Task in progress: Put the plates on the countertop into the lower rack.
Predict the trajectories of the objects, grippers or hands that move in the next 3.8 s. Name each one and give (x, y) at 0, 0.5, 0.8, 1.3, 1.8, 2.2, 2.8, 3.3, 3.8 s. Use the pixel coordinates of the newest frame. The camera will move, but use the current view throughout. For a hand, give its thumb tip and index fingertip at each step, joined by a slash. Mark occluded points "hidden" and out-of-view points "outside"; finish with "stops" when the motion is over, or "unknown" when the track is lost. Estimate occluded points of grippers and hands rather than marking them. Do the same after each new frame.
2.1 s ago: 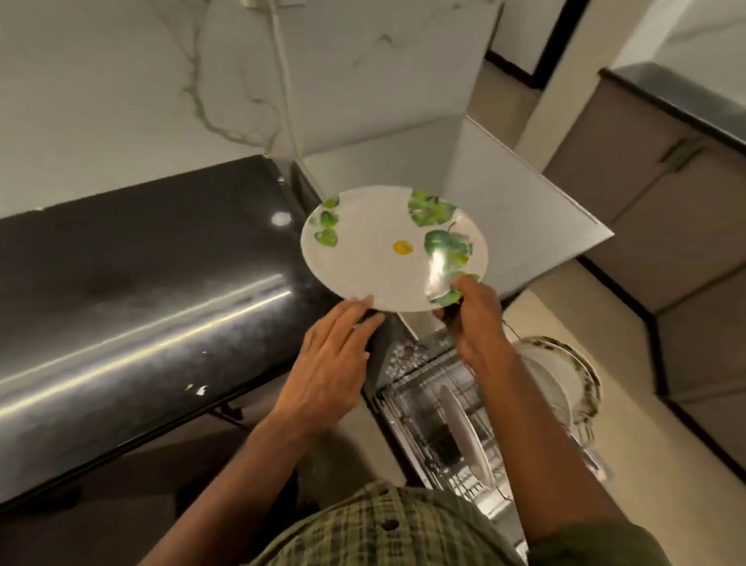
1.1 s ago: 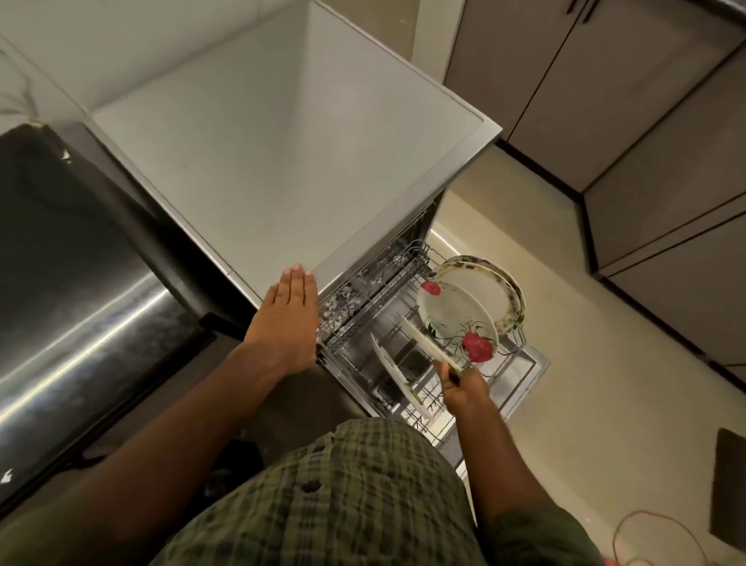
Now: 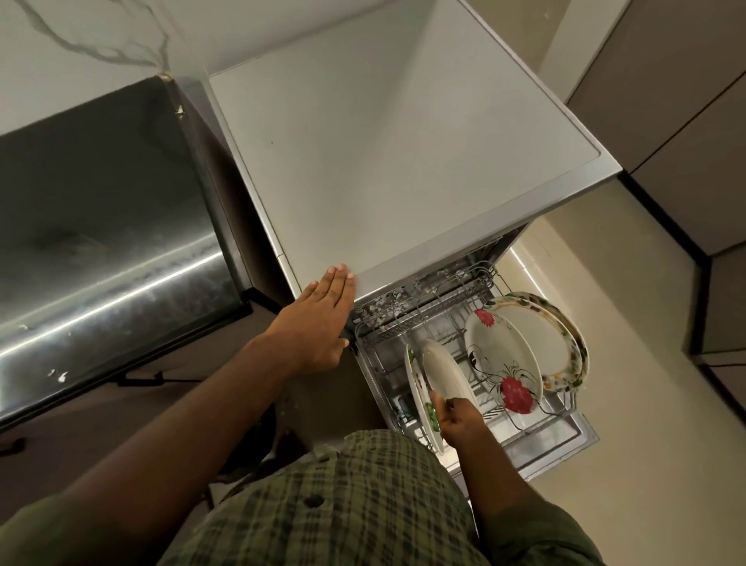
white plate with green leaf pattern: (446, 379) (433, 374) (436, 391) stops
left hand: (349, 336)/(349, 268) (344, 333)/(348, 269) (342, 334)/(349, 270) (140, 318)/(133, 294) outside outside outside outside outside
right hand: (437, 402)/(434, 406) (439, 378)/(430, 376) (418, 359)/(411, 360) (195, 308)/(193, 313) outside (5, 351)/(2, 301) outside/(11, 297) (15, 333)/(33, 296) (5, 333)/(1, 288)

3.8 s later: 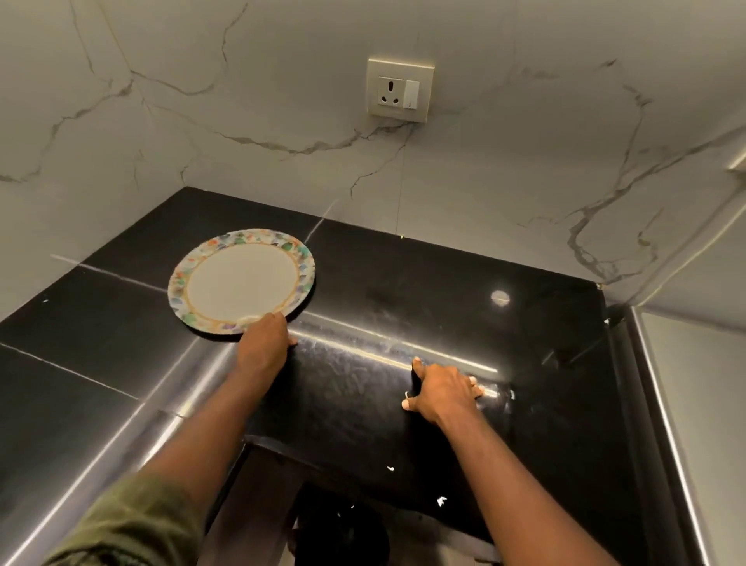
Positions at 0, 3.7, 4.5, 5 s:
white plate with multicoloured rim: (241, 280) outside outside outside
left hand: (294, 339)/(278, 330) outside outside outside
right hand: (403, 405)/(414, 362) outside outside outside

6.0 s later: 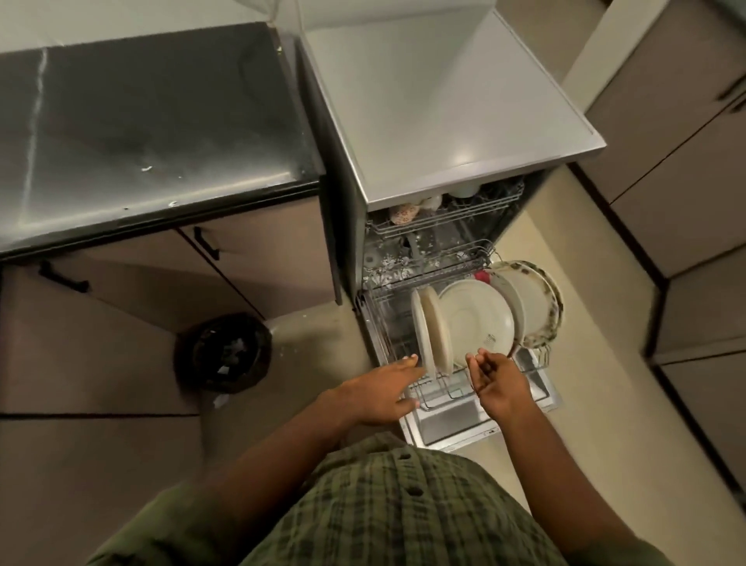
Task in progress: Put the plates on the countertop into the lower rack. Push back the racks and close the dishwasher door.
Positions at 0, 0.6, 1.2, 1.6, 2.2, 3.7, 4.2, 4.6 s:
lower wire dishwasher rack: (452, 327) (452, 327) (452, 327) (452, 327) (441, 303) hidden (425, 258) (425, 258)
steel dishwasher door: (464, 403) (464, 403) (464, 403) (464, 403) (464, 403) (450, 346) (466, 349) (468, 316)
left hand: (418, 398)/(423, 360) (543, 460)/(524, 430) (531, 413)/(523, 409) (505, 390)/(503, 387) (456, 404)/(455, 411) (511, 431)/(514, 425) (530, 436)/(518, 423) unknown
right hand: (482, 354)/(477, 355) (597, 408)/(589, 407) (565, 380)/(562, 381) (516, 371)/(513, 375) (474, 343)/(471, 340) (498, 401)/(487, 418) unknown

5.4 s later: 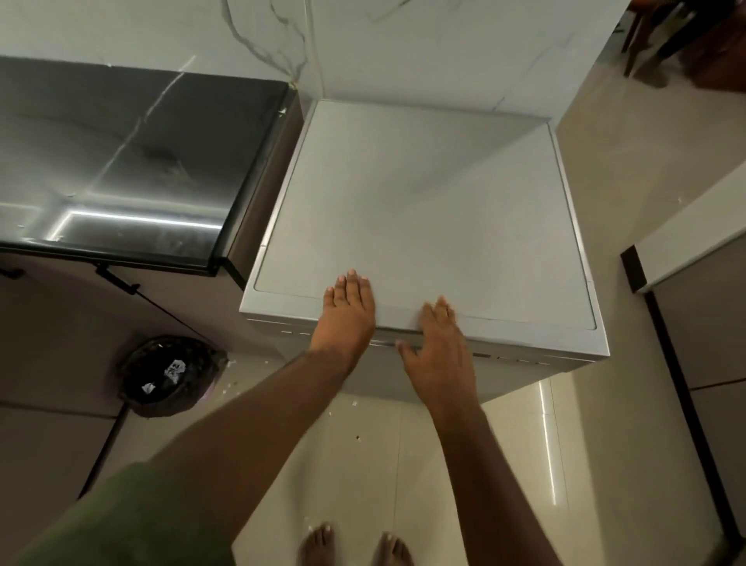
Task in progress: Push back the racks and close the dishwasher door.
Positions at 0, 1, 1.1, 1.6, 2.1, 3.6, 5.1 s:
left hand: (347, 318)/(358, 274) (353, 313)/(354, 273) (368, 322)/(358, 295) (336, 263)/(328, 219) (344, 237)/(331, 222) outside (374, 256)/(370, 225)
right hand: (400, 340)/(425, 306) (416, 314)/(409, 310) (414, 313)/(407, 306) (403, 321)/(424, 300) (392, 253)/(400, 214) (388, 212)/(381, 202) (388, 243)/(398, 202)

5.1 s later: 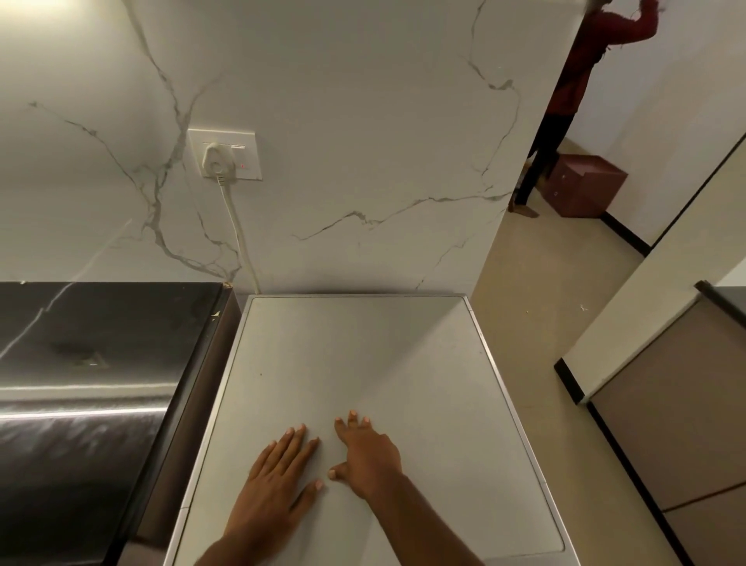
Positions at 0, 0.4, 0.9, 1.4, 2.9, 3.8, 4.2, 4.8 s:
left hand: (319, 486)/(312, 442) (305, 519)/(304, 468) outside/(262, 537) outside/(255, 543) outside/(281, 543) outside/(265, 547) outside/(265, 546) outside/(271, 535)
right hand: (333, 469)/(339, 413) (334, 472)/(335, 432) (357, 531)/(352, 484) (369, 541)/(365, 500) (376, 540)/(368, 502) (380, 542)/(369, 506) (379, 542)/(368, 507) outside/(372, 515)

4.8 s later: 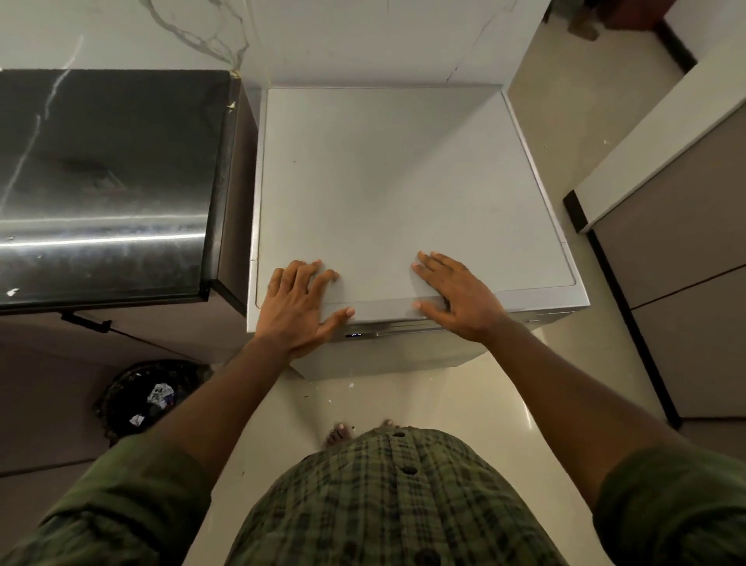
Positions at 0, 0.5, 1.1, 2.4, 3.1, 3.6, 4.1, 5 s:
left hand: (349, 308)/(334, 276) (334, 275)/(325, 281) (320, 267)/(322, 288) (336, 278)/(329, 278) (325, 281)/(322, 274) stops
right hand: (418, 300)/(418, 261) (530, 320)/(511, 268) (546, 318)/(525, 275) (474, 322)/(491, 261) (441, 321)/(465, 252) stops

